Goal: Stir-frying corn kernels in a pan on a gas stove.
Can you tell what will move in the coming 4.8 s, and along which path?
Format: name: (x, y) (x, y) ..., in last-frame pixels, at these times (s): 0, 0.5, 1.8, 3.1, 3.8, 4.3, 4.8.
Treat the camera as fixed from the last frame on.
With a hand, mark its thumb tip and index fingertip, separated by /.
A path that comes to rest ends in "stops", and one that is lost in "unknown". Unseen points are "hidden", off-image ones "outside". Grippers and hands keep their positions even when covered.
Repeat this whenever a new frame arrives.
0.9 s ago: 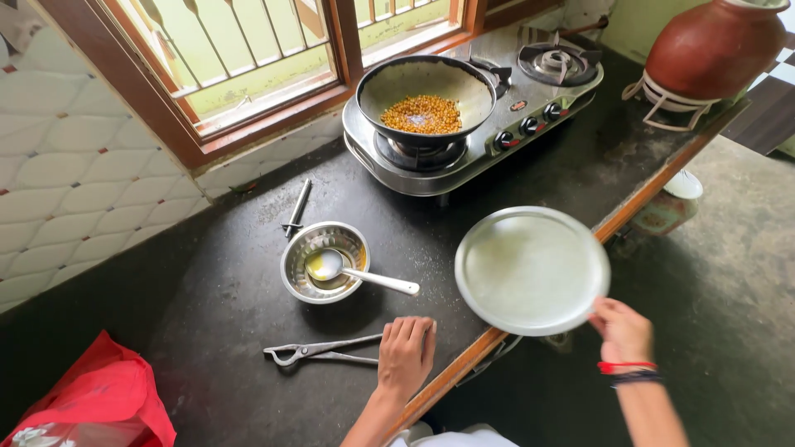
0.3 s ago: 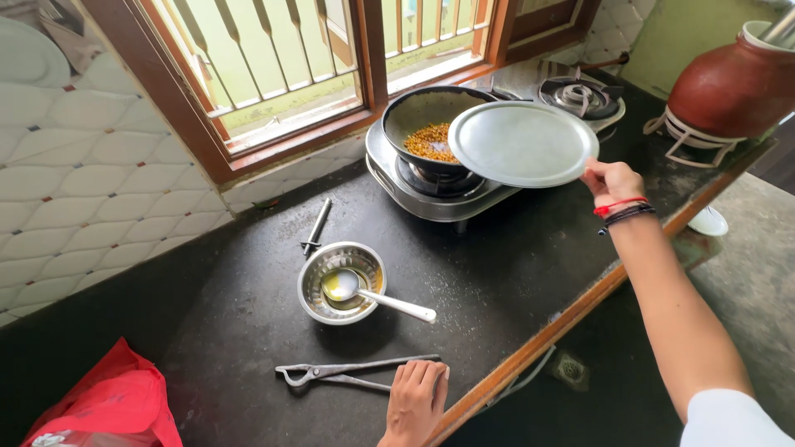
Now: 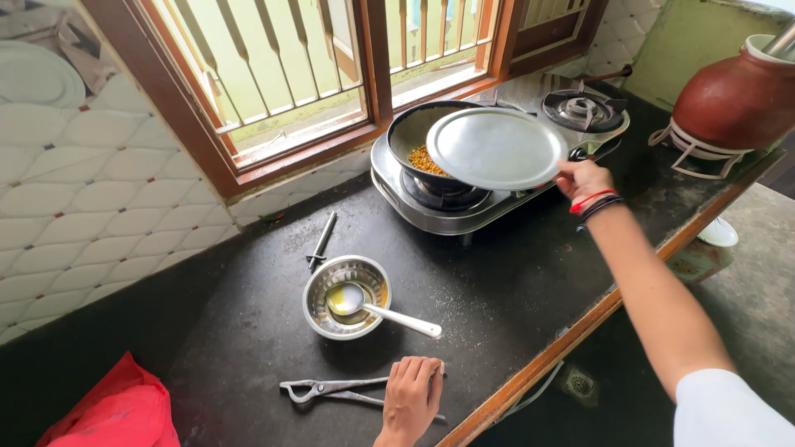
round steel plate: (496, 148) (474, 145) (453, 145) stops
left hand: (439, 371)/(437, 366) (454, 313)/(451, 307) (436, 170)/(427, 157) (400, 188)/(419, 159) (401, 189)/(422, 172) (401, 189)/(425, 169) (399, 204)/(412, 161)
right hand: (561, 160)/(563, 161) (534, 154)/(537, 157) (514, 149)/(518, 161) (455, 188)/(464, 168) (446, 198)/(464, 158) (447, 201)/(468, 156) (505, 203)/(514, 188)

